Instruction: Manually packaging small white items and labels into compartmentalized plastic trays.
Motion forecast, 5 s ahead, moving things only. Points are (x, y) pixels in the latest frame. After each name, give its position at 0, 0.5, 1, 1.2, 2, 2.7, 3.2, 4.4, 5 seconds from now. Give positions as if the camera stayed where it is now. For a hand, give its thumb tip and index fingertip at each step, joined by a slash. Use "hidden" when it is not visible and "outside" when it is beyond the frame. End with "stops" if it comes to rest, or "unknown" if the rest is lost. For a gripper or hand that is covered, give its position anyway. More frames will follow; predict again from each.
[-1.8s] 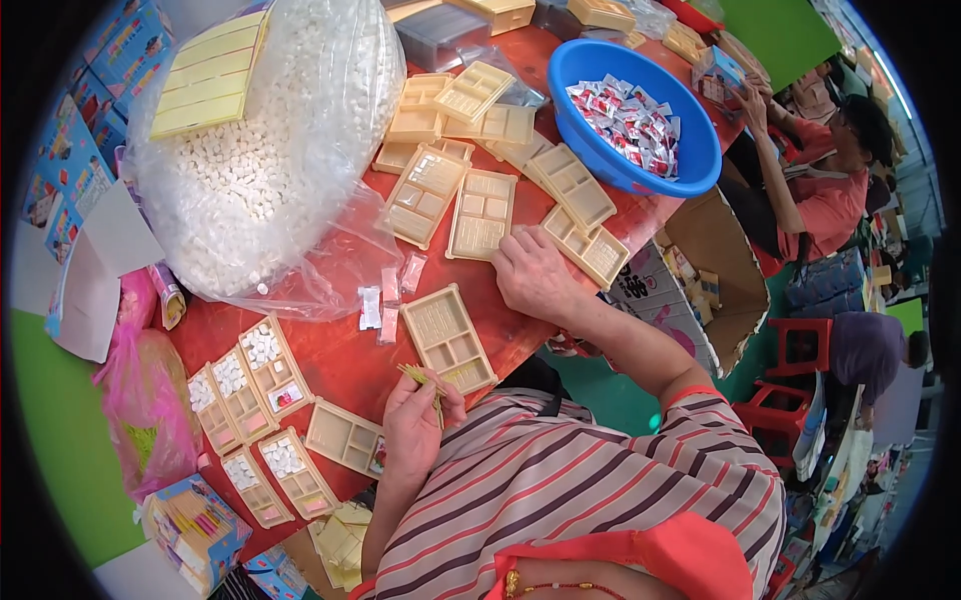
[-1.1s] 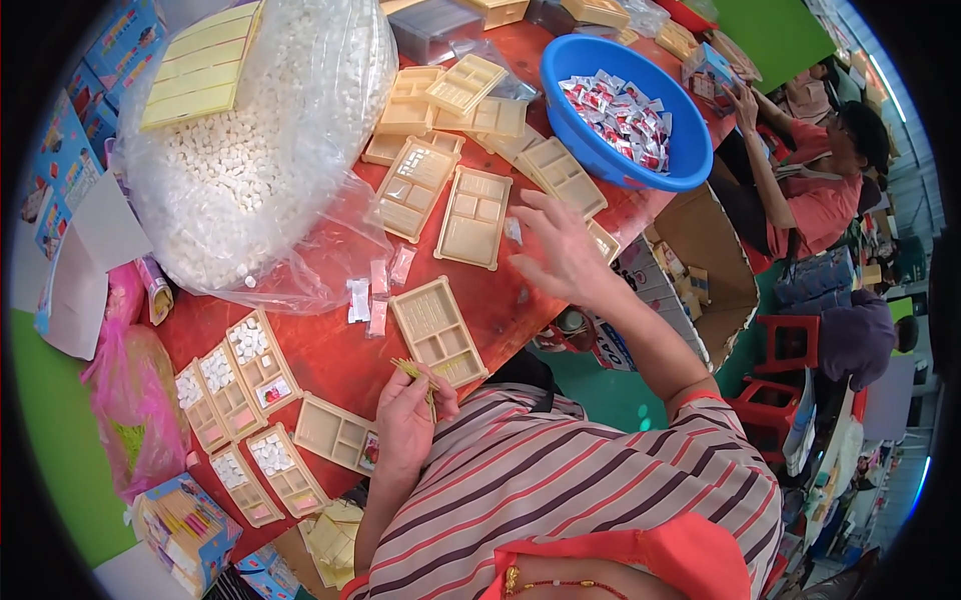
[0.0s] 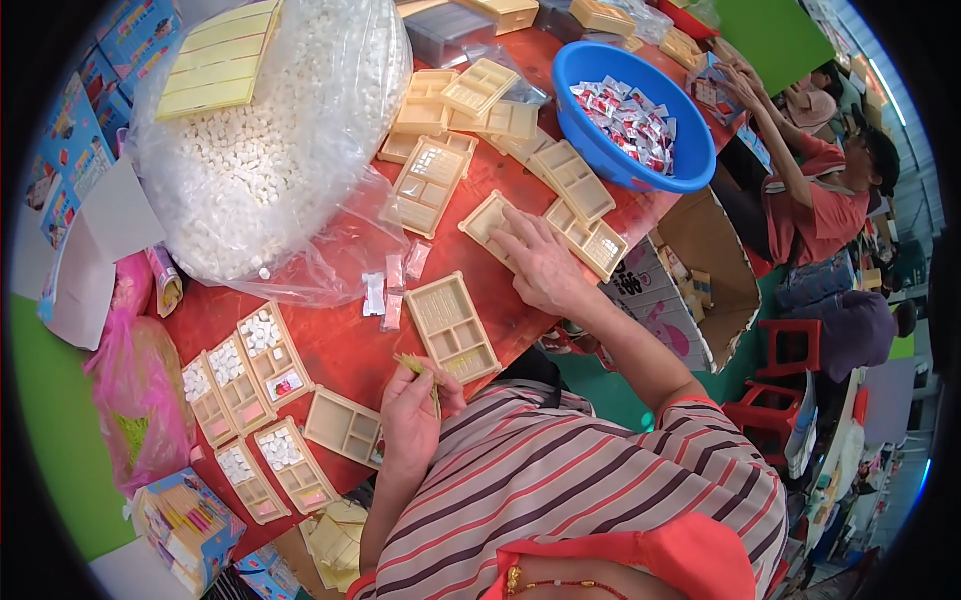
bundle of thin yellow sticks: (419, 371) (464, 280) (444, 315) (461, 327) (488, 337) (481, 341) hidden (377, 460) (352, 445)
beige compartment tray: (500, 231) (508, 276) (538, 272) (541, 282) (515, 282) (536, 270) (536, 270) (385, 363) (370, 348)
beige compartment tray: (587, 240) (587, 240) (587, 240) (587, 240) (587, 240) (588, 228) (584, 238) (477, 286) (477, 286)
left hand: (421, 367)/(434, 365) (469, 275)/(481, 271) (447, 309)/(458, 307) (459, 319)/(470, 318) (490, 340)/(500, 349) (480, 337)/(494, 343) unknown
right hand: (527, 271)/(499, 231) (532, 322)/(504, 269) (564, 258)/(543, 244) (553, 256)/(533, 247) (506, 272)/(505, 270) (592, 262)/(596, 255) (599, 273)/(603, 269) (407, 313)/(384, 320) (376, 342)/(357, 335)

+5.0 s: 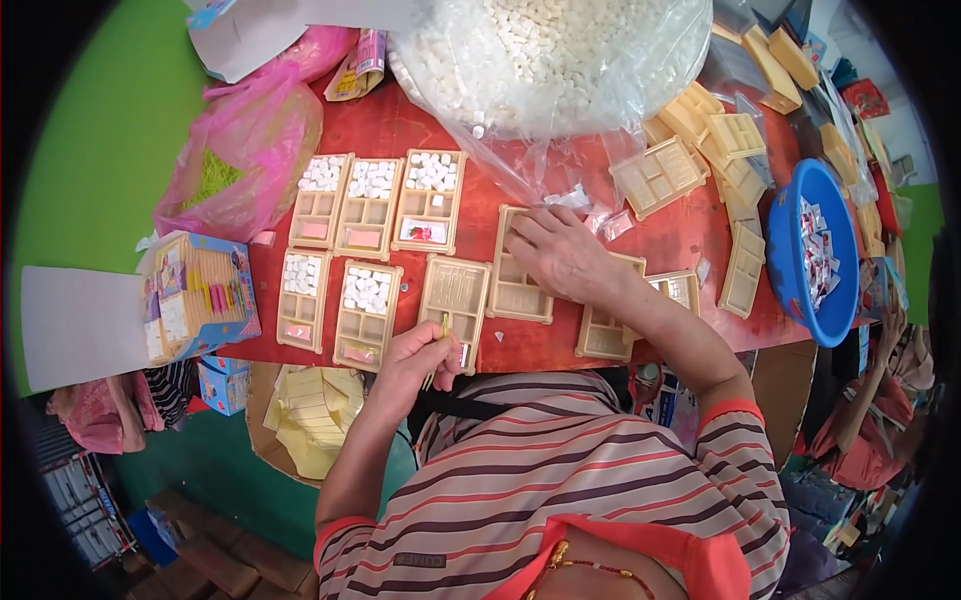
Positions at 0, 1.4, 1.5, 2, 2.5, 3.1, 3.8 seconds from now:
bundle of thin yellow sticks: (443, 334) (471, 296) (451, 299) (451, 312) (505, 350) (549, 342) (583, 354)
beige compartment tray: (526, 265) (521, 271) (521, 271) (512, 258) (497, 247) stops
beige compartment tray: (661, 295) (661, 295) (661, 295) (661, 295) (692, 295) (657, 275) (657, 275)
beige compartment tray: (742, 270) (742, 270) (742, 270) (742, 270) (742, 270) (721, 289) (726, 308)
left hand: (446, 339)/(453, 355) (470, 295)/(486, 304) (455, 289)/(472, 297) (450, 303)/(468, 312) (510, 335)/(519, 347) (548, 335)/(557, 348) (586, 340)/(592, 354)
right hand: (530, 264)/(520, 245) (528, 296)/(530, 292) (530, 299)/(534, 292) (520, 312)/(522, 294) (627, 281)/(635, 261) (729, 336)/(732, 318) (724, 297)/(737, 282)

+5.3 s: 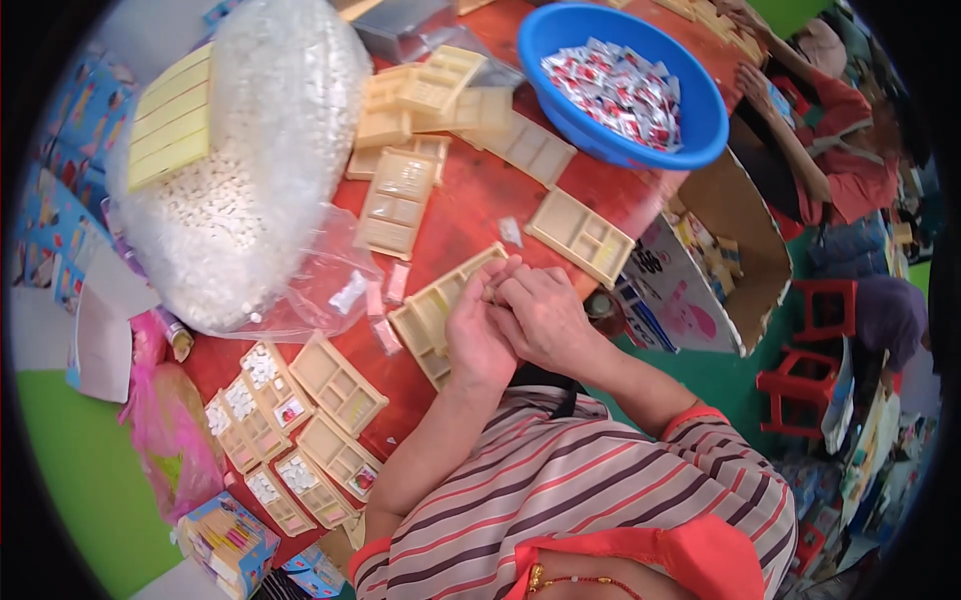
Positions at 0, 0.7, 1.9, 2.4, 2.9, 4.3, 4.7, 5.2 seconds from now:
beige compartment tray: (338, 385) (338, 385) (338, 385) (338, 385) (311, 358) (242, 392) (242, 392) (269, 356)
beige compartment tray: (396, 202) (400, 186) (423, 379) (423, 436) (421, 426) (395, 416) stops
large clear bag of white pieces: (236, 175) (236, 175) (236, 175) (236, 175) (236, 175) (233, 164) (251, 151) (253, 158)
left hand: (475, 275)/(501, 258) (417, 217)/(386, 165) (390, 396)/(419, 361) (406, 465)/(431, 404) (419, 456)/(412, 416) (286, 362)/(258, 318) (273, 269)/(256, 218) (269, 281)/(241, 239)
right hand: (499, 311)/(503, 302) (464, 211)/(470, 213) (443, 398)/(427, 382) (397, 397)/(377, 381) (357, 351)/(336, 339) (333, 222)/(286, 203) (355, 169)/(305, 156) (330, 308)/(325, 303)

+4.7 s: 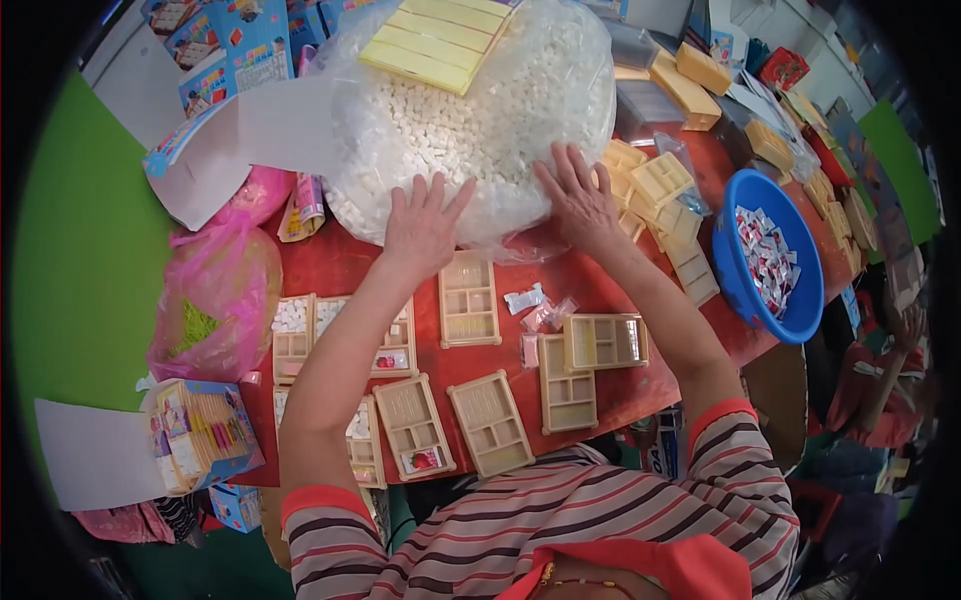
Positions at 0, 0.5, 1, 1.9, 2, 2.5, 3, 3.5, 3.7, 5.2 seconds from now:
beige compartment tray: (468, 298) (468, 305) (441, 334) (425, 174) (445, 176) (460, 182) (455, 218) (439, 321) (423, 354) (453, 317)
left hand: (447, 231)/(467, 180) (445, 239)/(449, 186) (439, 356)/(437, 310) (427, 194)/(430, 169) (438, 195)/(441, 171) (449, 200)/(451, 176) (442, 236)/(448, 204) (432, 341)/(436, 297) (415, 379)/(416, 333) (458, 375)/(444, 330)
right hand: (567, 204)/(542, 165) (484, 297)/(483, 290) (474, 325)/(477, 319) (469, 143)/(464, 138) (466, 127)/(461, 126) (466, 133)/(460, 128) (469, 176)/(456, 162) (462, 257)/(445, 239) (444, 272)/(427, 269) (461, 258)/(455, 253)

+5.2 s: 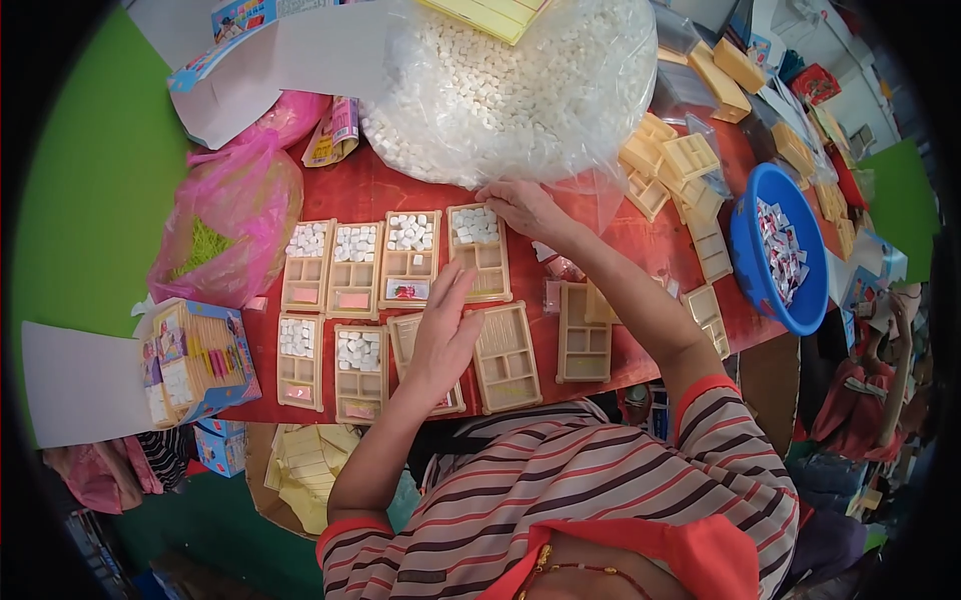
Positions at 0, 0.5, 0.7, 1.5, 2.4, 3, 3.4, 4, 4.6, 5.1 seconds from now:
beige compartment tray with red packet: (425, 364) (425, 364) (425, 364) (425, 364) (430, 364) (445, 353) (438, 365) (411, 220) (497, 137) (492, 144)
left hand: (479, 311)/(469, 265) (483, 273)/(462, 220) (466, 271)/(443, 217) (449, 249)/(423, 198) (414, 386)/(394, 373) (420, 373)/(406, 361) (424, 371)/(413, 364) (368, 221)/(360, 219) (475, 122)/(467, 123) (463, 127)/(457, 130)
right hand: (490, 200)/(483, 195) (476, 272)/(476, 210) (468, 278)/(467, 206) (462, 282)/(452, 219) (498, 123)/(491, 106) (512, 116)/(504, 101) (514, 108)/(504, 99) (512, 77)/(506, 73) (503, 73)/(498, 69) (512, 92)/(507, 88)

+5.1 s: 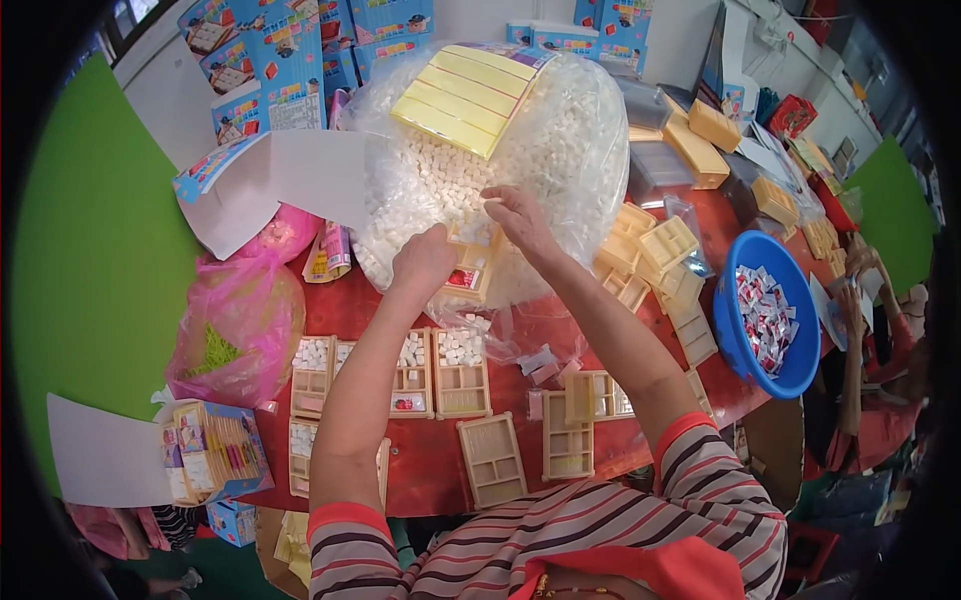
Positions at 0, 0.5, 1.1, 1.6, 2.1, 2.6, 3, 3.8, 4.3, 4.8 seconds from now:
beige compartment tray: (491, 460) (491, 460) (491, 460) (491, 460) (491, 460) (491, 460) (491, 460) (491, 460) (489, 460) (487, 428)
beige compartment tray with red packet: (470, 264) (478, 274) (472, 293) (468, 292) (453, 385) (438, 478) (418, 495) stops
left hand: (443, 247)/(438, 248) (452, 260)/(457, 260) (445, 262)/(446, 260) (441, 282)/(437, 252) (429, 370)/(427, 335) (425, 468)/(414, 436) (417, 491)/(396, 462) (445, 489)/(408, 458) (448, 484)/(415, 448) (477, 445)/(460, 394)
right hand: (486, 207)/(482, 202) (487, 230)/(478, 225) (486, 284)/(481, 277) (498, 251)/(494, 234) (478, 334)/(478, 327) (451, 409)/(434, 393) (432, 446)/(417, 435) (439, 459)/(431, 454) (509, 459)/(503, 450) (513, 424)/(503, 413)

